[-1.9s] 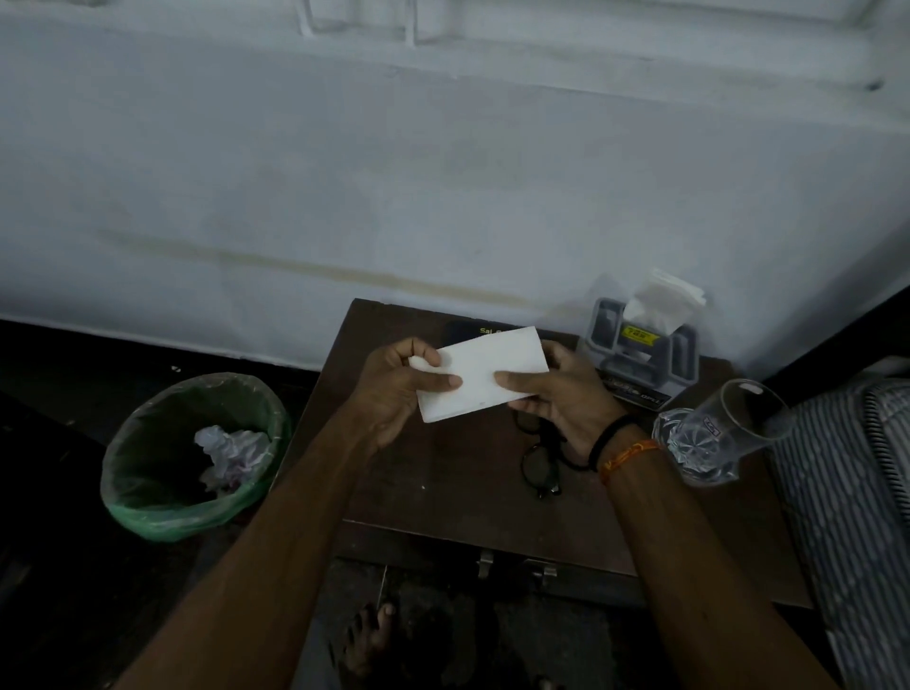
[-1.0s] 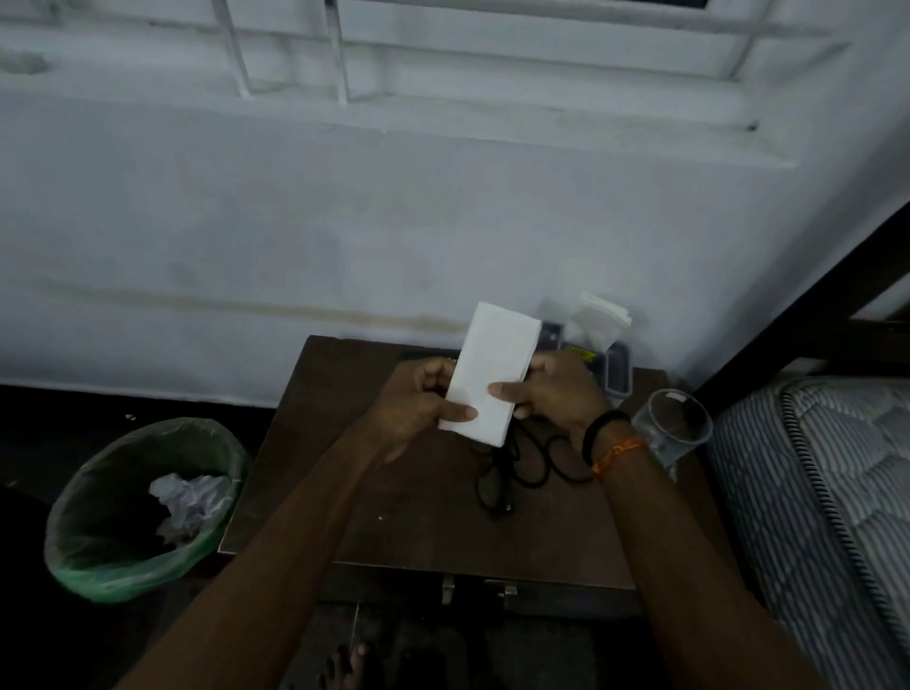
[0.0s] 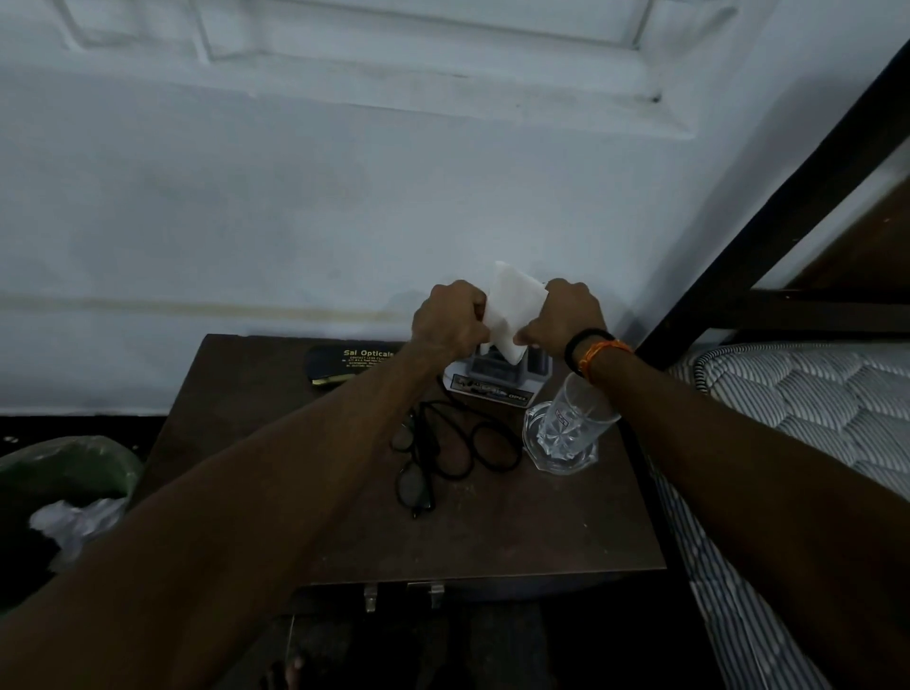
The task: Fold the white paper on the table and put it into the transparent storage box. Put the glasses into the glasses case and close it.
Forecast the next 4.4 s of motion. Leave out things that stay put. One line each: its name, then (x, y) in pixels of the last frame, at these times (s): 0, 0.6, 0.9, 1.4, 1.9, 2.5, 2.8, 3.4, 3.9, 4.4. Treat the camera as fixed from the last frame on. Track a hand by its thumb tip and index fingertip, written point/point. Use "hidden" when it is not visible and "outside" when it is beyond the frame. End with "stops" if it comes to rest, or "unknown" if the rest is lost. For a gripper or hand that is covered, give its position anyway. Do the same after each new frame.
folded white paper: (512, 310) (501, 316) (505, 319) (509, 322) (510, 330) stops
black glasses case: (355, 364) (355, 364) (355, 364) (355, 364) (355, 364) (355, 364) (350, 370) (229, 418) (199, 426) (179, 431)
left hand: (488, 342)/(480, 329) (488, 352)/(469, 321) (482, 350)/(476, 332) (490, 346)/(483, 317) (493, 347)/(484, 324) (400, 330)/(403, 326) (359, 387)/(355, 331) (305, 413)/(304, 378) (281, 357)/(256, 393) (280, 366)/(247, 377)
right hand: (514, 340)/(540, 304) (513, 335)/(518, 303) (511, 354)/(514, 321) (516, 345)/(524, 319) (515, 342)/(523, 322) (521, 324)/(523, 295) (430, 372)/(429, 384) (336, 422)/(323, 408) (347, 464)/(324, 448) (352, 440)/(339, 427)

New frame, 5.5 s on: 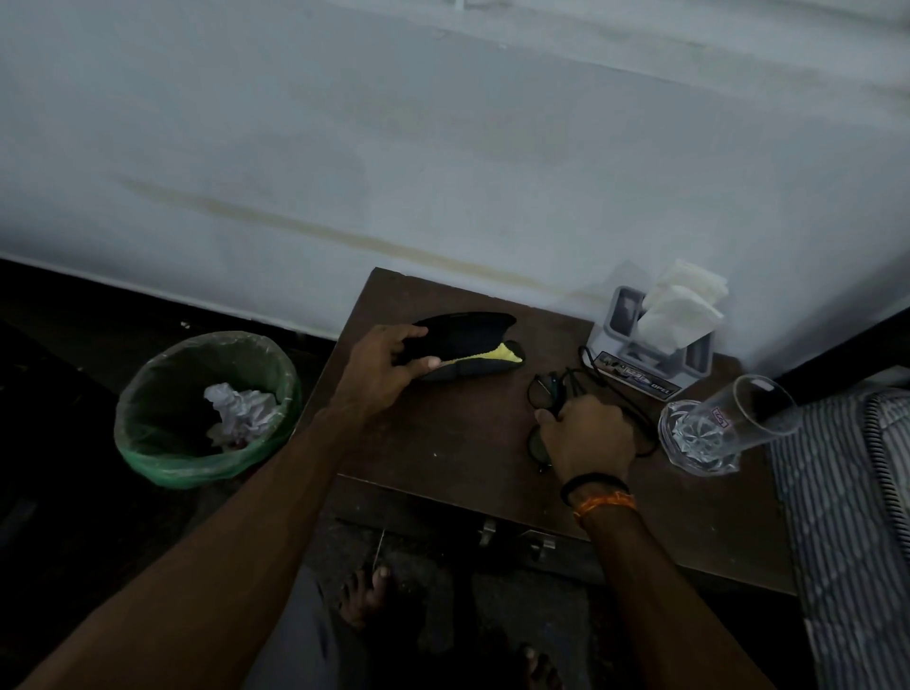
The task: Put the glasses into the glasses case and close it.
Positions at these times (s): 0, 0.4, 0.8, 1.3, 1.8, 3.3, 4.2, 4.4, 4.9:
black glasses case: (462, 347) (462, 354) (465, 354) (452, 353) (445, 352) (464, 368) (470, 349) (476, 329) (479, 310)
black-framed glasses: (545, 413) (545, 420) (553, 389) (467, 360) (453, 371) hidden hidden hidden hidden
left hand: (435, 362)/(425, 329) (438, 386)/(425, 328) (437, 394)/(428, 329) (430, 392)/(426, 325) (426, 393)/(427, 325) (439, 376)/(441, 340) (452, 367)/(450, 326) (458, 346)/(457, 308) (465, 333)/(456, 284)
right hand: (538, 408)/(561, 422) (537, 413)/(557, 421) (547, 387)/(554, 383) (486, 351)/(479, 343) (467, 364)/(461, 356) (491, 379)/(500, 349) (487, 364)/(503, 332) (492, 343)/(509, 312) (497, 317)/(512, 297)

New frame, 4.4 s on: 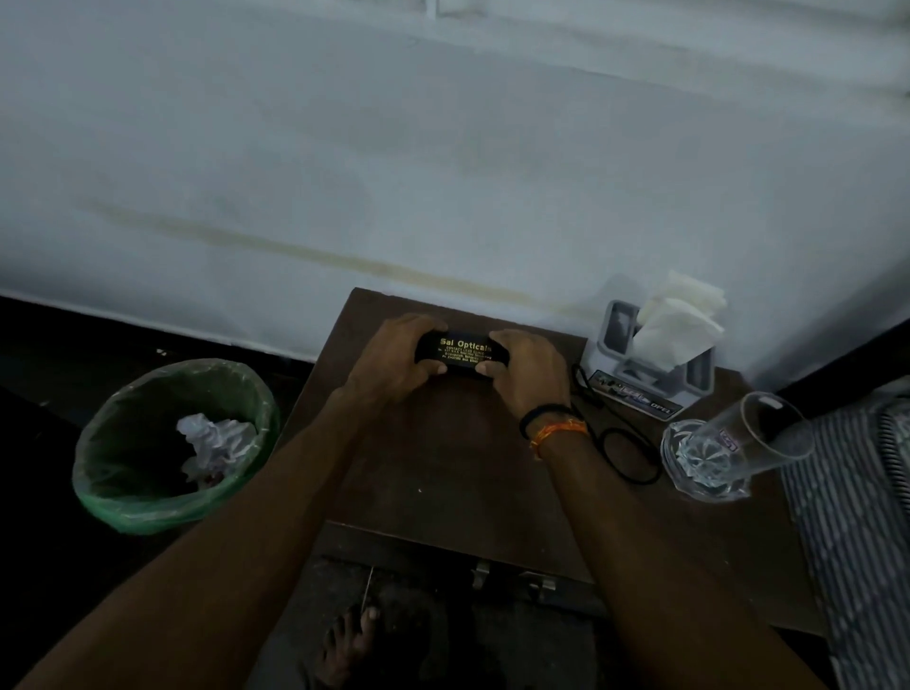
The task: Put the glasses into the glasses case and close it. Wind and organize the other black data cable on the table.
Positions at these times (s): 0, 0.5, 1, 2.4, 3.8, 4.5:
black glasses case: (461, 351) (463, 330) stops
black data cable: (620, 440) (620, 440) (620, 440) (587, 423) (536, 439) (587, 418)
left hand: (443, 369)/(441, 328) (450, 355)/(439, 303) (542, 433)/(531, 401) (525, 394)/(543, 390) (466, 321)/(496, 338) (511, 350)/(490, 315)
right hand: (479, 365)/(496, 331) (484, 338)/(499, 315) (660, 451)/(655, 438) (614, 396)/(607, 412) (590, 392)/(575, 415) (564, 351)/(549, 381)

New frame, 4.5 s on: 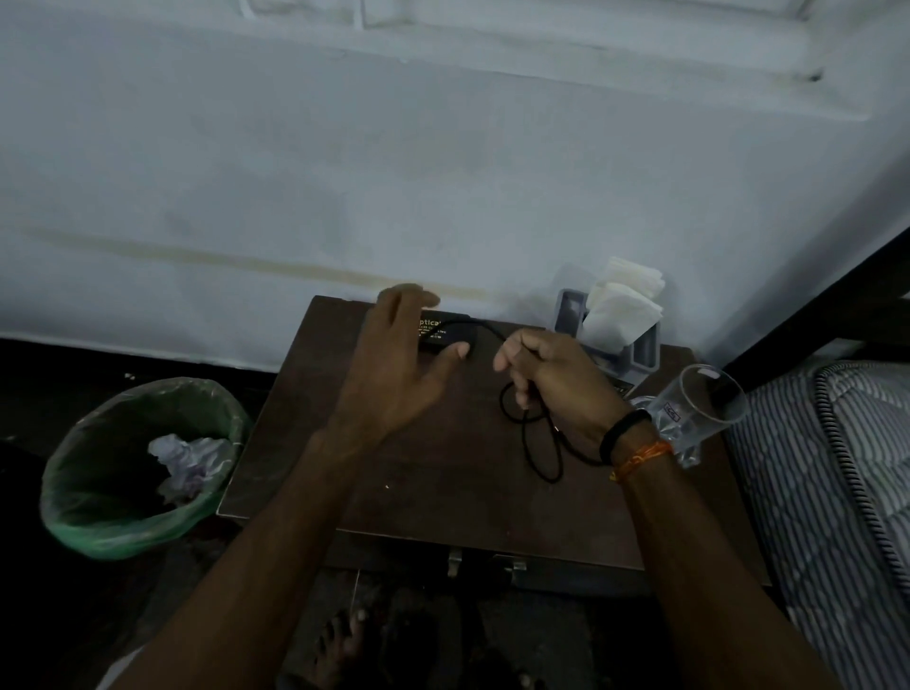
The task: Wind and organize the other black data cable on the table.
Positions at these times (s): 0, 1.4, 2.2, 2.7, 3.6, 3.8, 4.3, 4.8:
black data cable: (529, 400) (519, 393) (491, 417) (461, 372) (480, 367) (474, 359) (464, 364) (441, 354)
left hand: (458, 343)/(438, 311) (483, 376)/(508, 383) (456, 364)/(469, 369) (454, 338)/(469, 343) (456, 349)/(469, 360) (459, 351)/(472, 363) (464, 371)/(481, 390) (436, 347)/(447, 366)
right hand: (510, 340)/(498, 370) (502, 320)/(501, 330) (487, 353)/(485, 374) (483, 335)/(479, 374) (502, 350)/(500, 356) (517, 321)/(501, 318) (523, 288)/(503, 284) (482, 341)/(461, 343)

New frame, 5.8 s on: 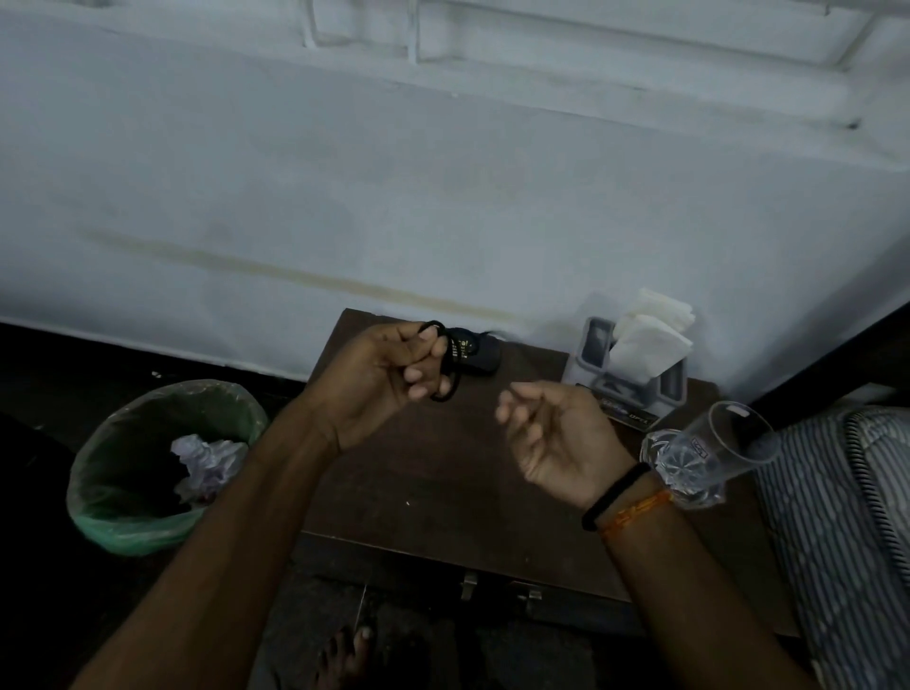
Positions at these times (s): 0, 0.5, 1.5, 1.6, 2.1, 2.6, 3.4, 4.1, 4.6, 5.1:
black data cable: (441, 363) (468, 367) (477, 394) (480, 389) (455, 379) (456, 384) (490, 396) (477, 402) (476, 400) (491, 399)
left hand: (441, 336)/(444, 356) (451, 338)/(461, 354) (487, 360)/(497, 397) (492, 351)/(510, 401) (457, 342)/(470, 350) (458, 352)/(474, 365) (485, 360)/(488, 385) (476, 357)/(477, 377) (477, 355)/(480, 372) (488, 377)/(506, 383)
right hand: (514, 384)/(509, 393) (500, 346)/(478, 359) (503, 358)/(513, 370) (512, 350)/(514, 362) (473, 415)/(473, 433) (469, 427)/(466, 427) (529, 366)/(520, 353) (497, 373)/(501, 363) (486, 390)/(496, 367) (497, 388)/(498, 373)

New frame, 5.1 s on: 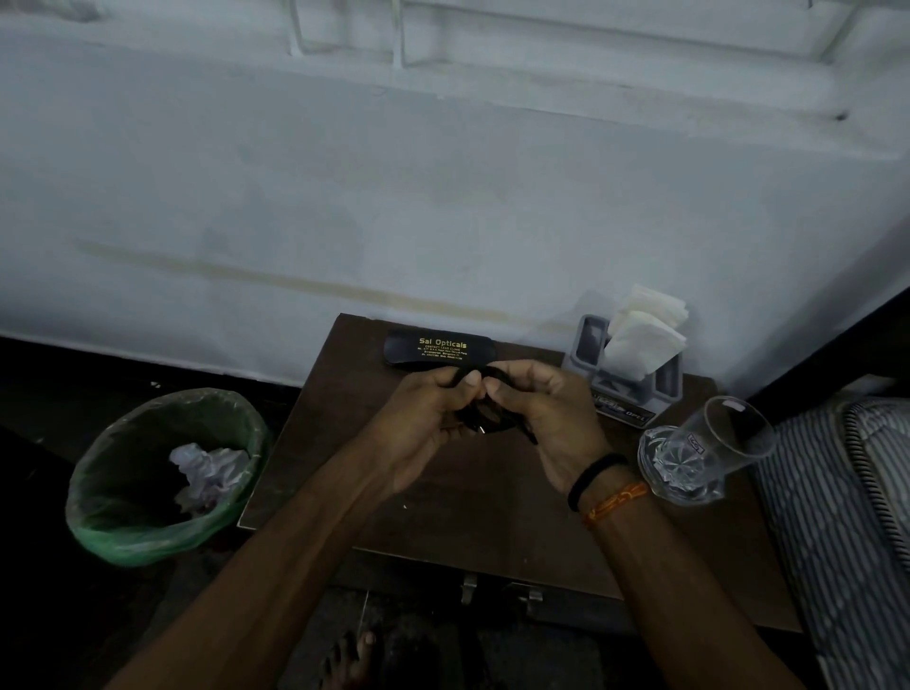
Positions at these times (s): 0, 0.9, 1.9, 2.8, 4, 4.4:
black data cable: (483, 400) (510, 382) (493, 398) (515, 377) (581, 450) (601, 451)
left hand: (480, 378)/(498, 383) (476, 363)/(490, 383) (490, 396)/(478, 375) (455, 380)/(466, 376) (566, 450)/(548, 425) (588, 432)/(579, 424)
right hand: (490, 388)/(490, 374) (523, 357)/(502, 363) (503, 382)/(489, 370) (531, 367)/(513, 367) (592, 435)/(579, 422) (602, 464)/(596, 439)

